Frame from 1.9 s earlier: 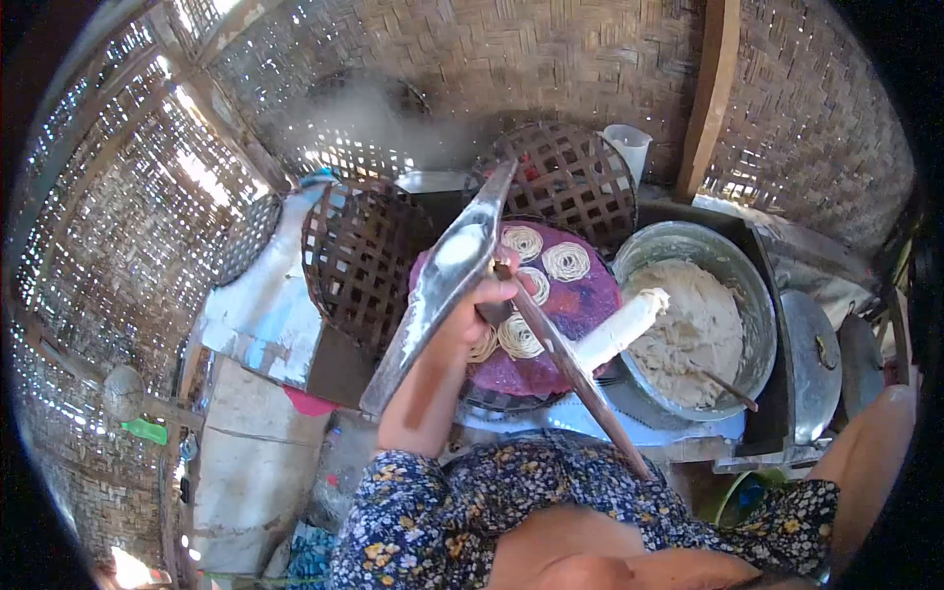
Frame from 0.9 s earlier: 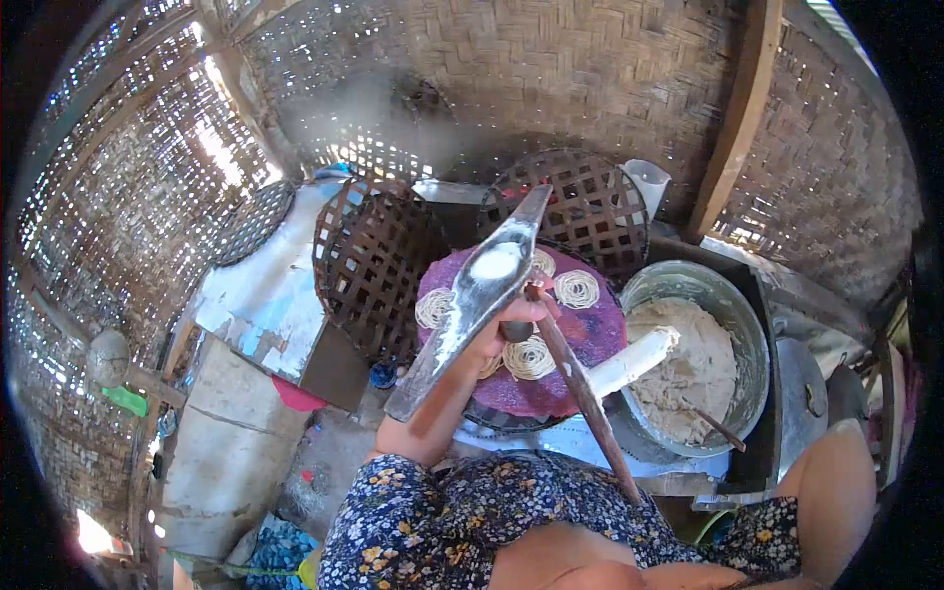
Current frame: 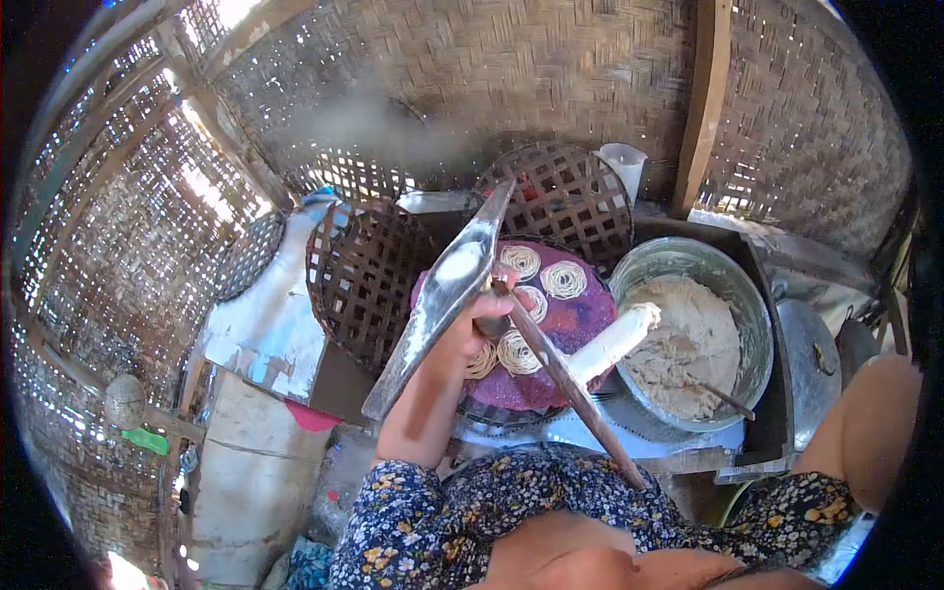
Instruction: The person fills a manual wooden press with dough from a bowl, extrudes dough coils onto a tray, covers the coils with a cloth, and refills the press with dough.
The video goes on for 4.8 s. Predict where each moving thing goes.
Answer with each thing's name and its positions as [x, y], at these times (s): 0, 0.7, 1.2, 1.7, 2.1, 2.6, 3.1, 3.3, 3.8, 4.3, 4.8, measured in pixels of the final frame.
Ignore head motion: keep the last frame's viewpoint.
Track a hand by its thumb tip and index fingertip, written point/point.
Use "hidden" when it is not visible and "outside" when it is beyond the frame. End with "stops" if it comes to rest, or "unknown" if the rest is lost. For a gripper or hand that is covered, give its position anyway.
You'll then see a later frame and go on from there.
wooden press base with metal cylinder: [451, 280] [453, 281] [451, 283] [450, 287] [449, 285] [435, 292] [409, 288] [456, 296] [493, 315] [505, 316] [520, 342]
wooden press handle with white plunger: [563, 375] [569, 380] [568, 382] [569, 381] [565, 379] [555, 384] [553, 379] [578, 345] [618, 295] [587, 309] [628, 305]
left hand: [498, 306]/[505, 278] [501, 311]/[503, 276] [501, 314]/[505, 284] [500, 313]/[501, 283] [501, 313]/[500, 278] [490, 320]/[491, 285] [463, 320]/[462, 277] [492, 311]/[488, 252] [516, 346]/[511, 309] [525, 343]/[519, 317] [533, 381]/[537, 335]
right hand: [622, 376]/[647, 315] [825, 440]/[900, 293] unknown

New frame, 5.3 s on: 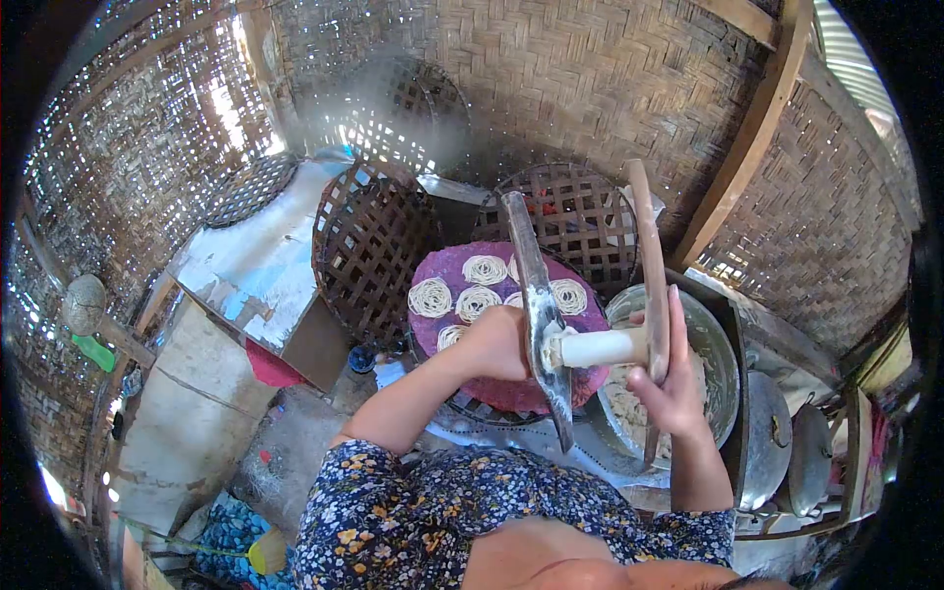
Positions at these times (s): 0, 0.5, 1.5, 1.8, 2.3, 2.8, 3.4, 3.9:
wooden press base with metal cylinder: [543, 336] [557, 325] [585, 343] [593, 345] [596, 338] [593, 353] [605, 353] [643, 334]
wooden press handle with white plunger: [655, 333] [611, 316] [611, 323] [618, 326] [622, 330] [614, 349] [629, 354] [666, 328]
left hand: [550, 367]/[550, 339] [573, 361]/[566, 321] [507, 211]/[532, 221] [496, 219]/[519, 233] [485, 206]/[506, 228] [467, 213]/[494, 240] [598, 350]/[602, 358] [574, 362]/[581, 335]
right hand: [624, 375]/[669, 293] [587, 383]/[623, 304] [656, 380]/[625, 388] [668, 394]/[648, 397] [677, 427]/[661, 389] [665, 447]/[650, 395] [673, 439]/[666, 407] [691, 404]/[676, 382]

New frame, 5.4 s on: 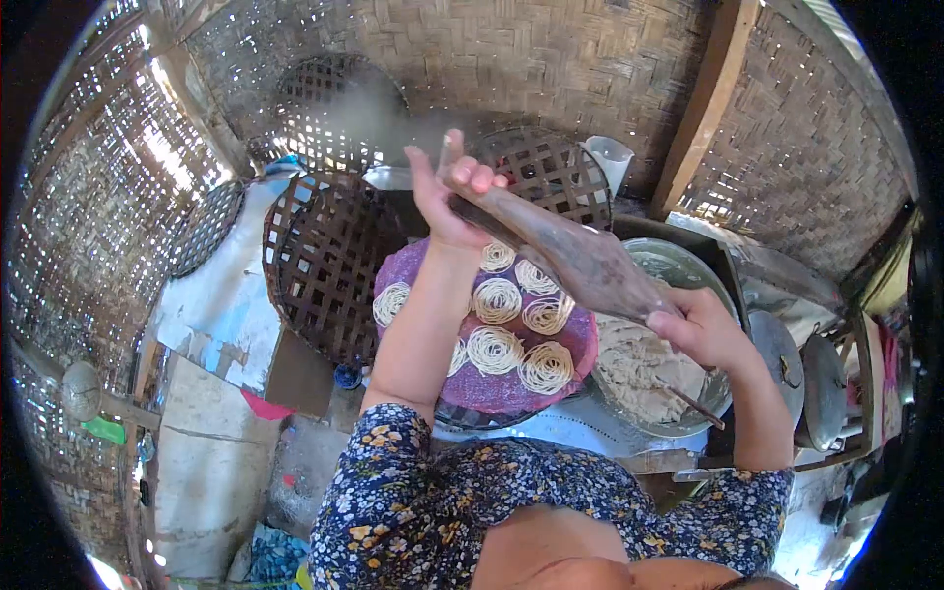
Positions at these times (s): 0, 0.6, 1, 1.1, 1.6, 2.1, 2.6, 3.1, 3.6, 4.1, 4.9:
wooden press base with metal cylinder: [568, 280] [599, 306] [642, 296] [647, 291] [688, 285] [701, 400] [717, 498] [724, 522] [683, 515] [577, 489] [513, 453]
wooden press handle with white plunger: [590, 265] [605, 297] [614, 287] [618, 286] [664, 270] [688, 379] [693, 460] [696, 479] [665, 482] [547, 455] [530, 439]
left hand: [401, 154]/[448, 134] [431, 165]/[487, 149] [572, 279]/[579, 289] [575, 277]/[581, 295] [564, 313]/[559, 294] [534, 324]/[543, 308] [563, 326]/[569, 323] [551, 315]/[565, 311] [510, 284]/[531, 272] [345, 351]/[337, 335] [267, 424]/[276, 424]
right hand: [647, 322]/[642, 305] [655, 352]/[649, 344] [658, 345]/[659, 348] [662, 339]/[662, 347] [694, 327]/[683, 339] [701, 462]/[680, 439] [688, 529]/[676, 508] [685, 547]/[675, 530] [654, 550]/[659, 527] [588, 505]/[602, 477] [578, 465]/[595, 432]

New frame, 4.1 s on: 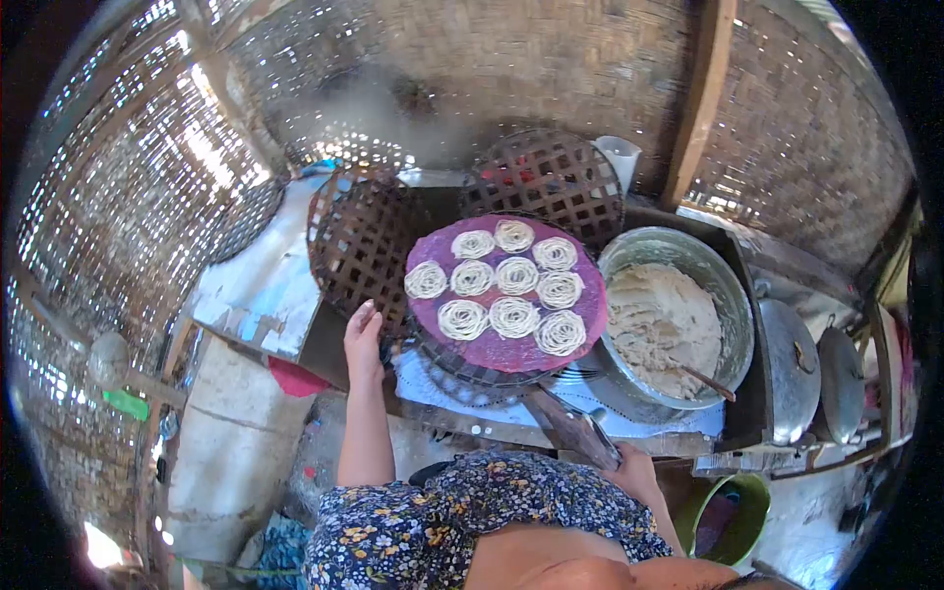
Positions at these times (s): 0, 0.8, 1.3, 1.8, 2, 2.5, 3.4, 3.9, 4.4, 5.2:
wooden press base with metal cylinder: [587, 434] [544, 410] [567, 397] stops
round red mesh cloth: [297, 378] [297, 378] [274, 376] [231, 363] [296, 297] [439, 132] [498, 286] stops
left hand: [378, 314]/[371, 302] [295, 398]/[303, 400] [260, 395]/[257, 394] [240, 324]/[219, 314] [260, 247]/[239, 231] [354, 145]/[325, 110] [435, 339]/[398, 312] [437, 345]/[397, 313] [392, 297]/[364, 277] [404, 261]/[382, 240]
right hand: [602, 475]/[617, 449] [594, 442]/[611, 408] [595, 439]/[600, 417] [449, 405]/[451, 340] [410, 310]/[403, 239] [582, 150]/[574, 125] [553, 352]/[548, 342] [617, 370]/[623, 364] [611, 404]/[615, 397] [599, 334]/[598, 341]

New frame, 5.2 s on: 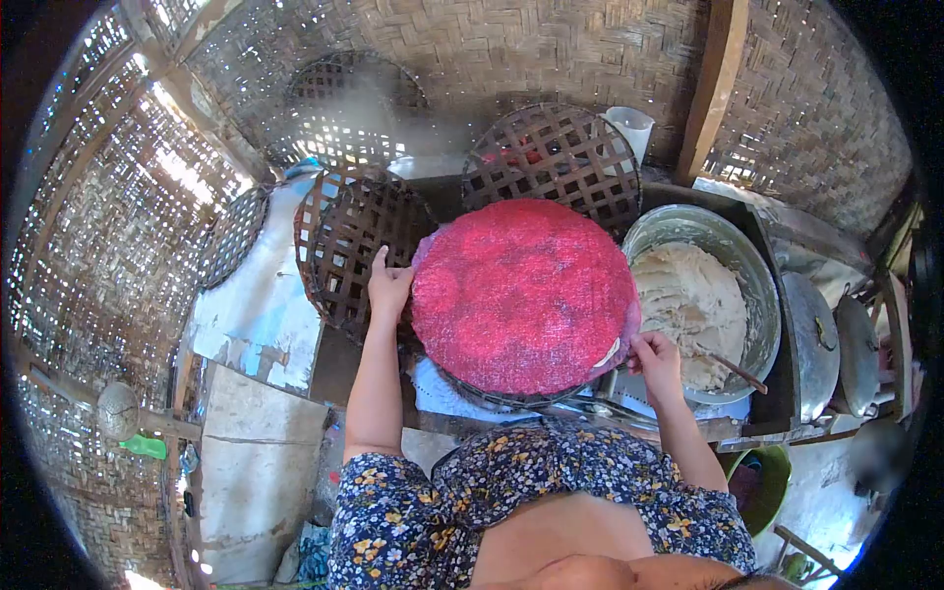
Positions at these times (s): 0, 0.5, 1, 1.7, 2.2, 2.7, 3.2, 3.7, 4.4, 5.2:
wooden press base with metal cylinder: [602, 407] [602, 407] [602, 407] [602, 407] [602, 407] [602, 407] [621, 419] [679, 415] [591, 336] [595, 325]
wooden press handle with white plunger: [593, 417] [593, 417] [593, 417] [593, 417] [593, 417] [593, 417] [607, 430] [688, 398] [603, 304] [625, 305]
left hand: [410, 271]/[381, 248] [409, 271]/[378, 250] [418, 258]/[393, 233] [429, 256]/[405, 230] [429, 255]/[406, 229] [406, 230]/[400, 227] [533, 296]/[536, 255] [586, 220]/[682, 234] [450, 199]/[500, 177] [421, 174]/[471, 154]
right hand: [634, 338]/[632, 345] [639, 346]/[638, 351] [630, 308]/[636, 314] [624, 301]/[628, 304] [631, 299]/[637, 302] [633, 425]/[641, 403] [654, 460]/[664, 439] [697, 482]/[680, 449] [656, 345]/[654, 380] [693, 370]/[693, 358]

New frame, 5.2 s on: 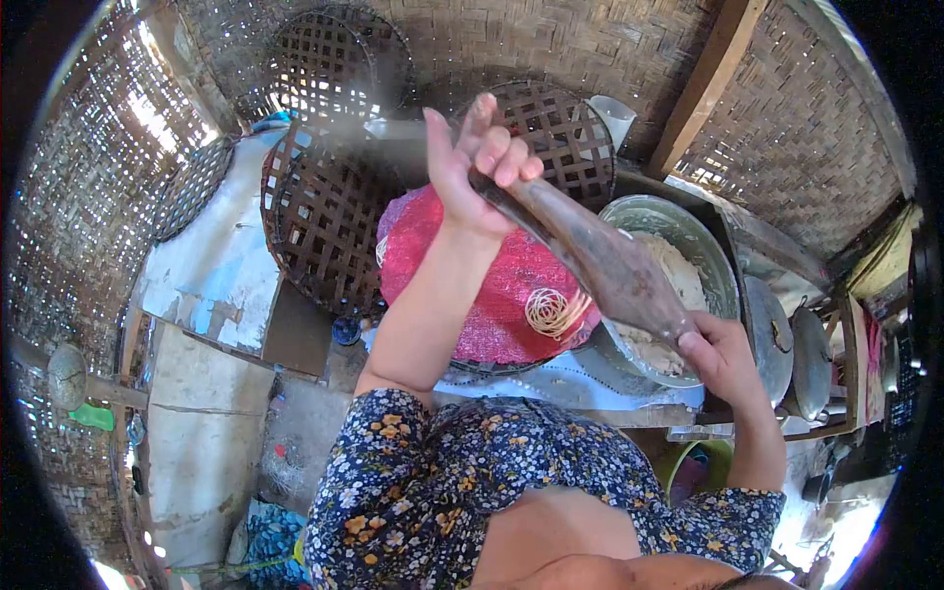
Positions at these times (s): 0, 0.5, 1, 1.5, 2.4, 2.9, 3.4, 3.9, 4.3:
wooden press base with metal cylinder: [593, 280] [601, 303] [631, 295] [649, 272] [678, 232] [710, 311] [682, 220] [581, 192] [533, 235]
wooden press handle with white plunger: [614, 270] [625, 292] [651, 288] [669, 265] [703, 228] [841, 334] [791, 279] [677, 277] [620, 328]
spoon with brown handle: [712, 359] [712, 359] [712, 359] [712, 359] hidden hidden hidden [680, 365] [661, 365]
left hand: [420, 114]/[482, 98] [439, 134]/[508, 128] [591, 226]/[603, 244] [583, 261]/[586, 275] [671, 242]/[660, 223] [668, 307]/[673, 285] [692, 241]/[706, 206] [628, 214]/[628, 186] [603, 300]/[596, 235]
right hand: [676, 340]/[671, 332] [671, 367]/[664, 359] [681, 364]/[676, 362] [684, 337]/[678, 343] [713, 268]/[723, 244] [790, 320]/[816, 279] [794, 317]/[798, 311] [705, 361]/[704, 359] [682, 364]/[692, 371]

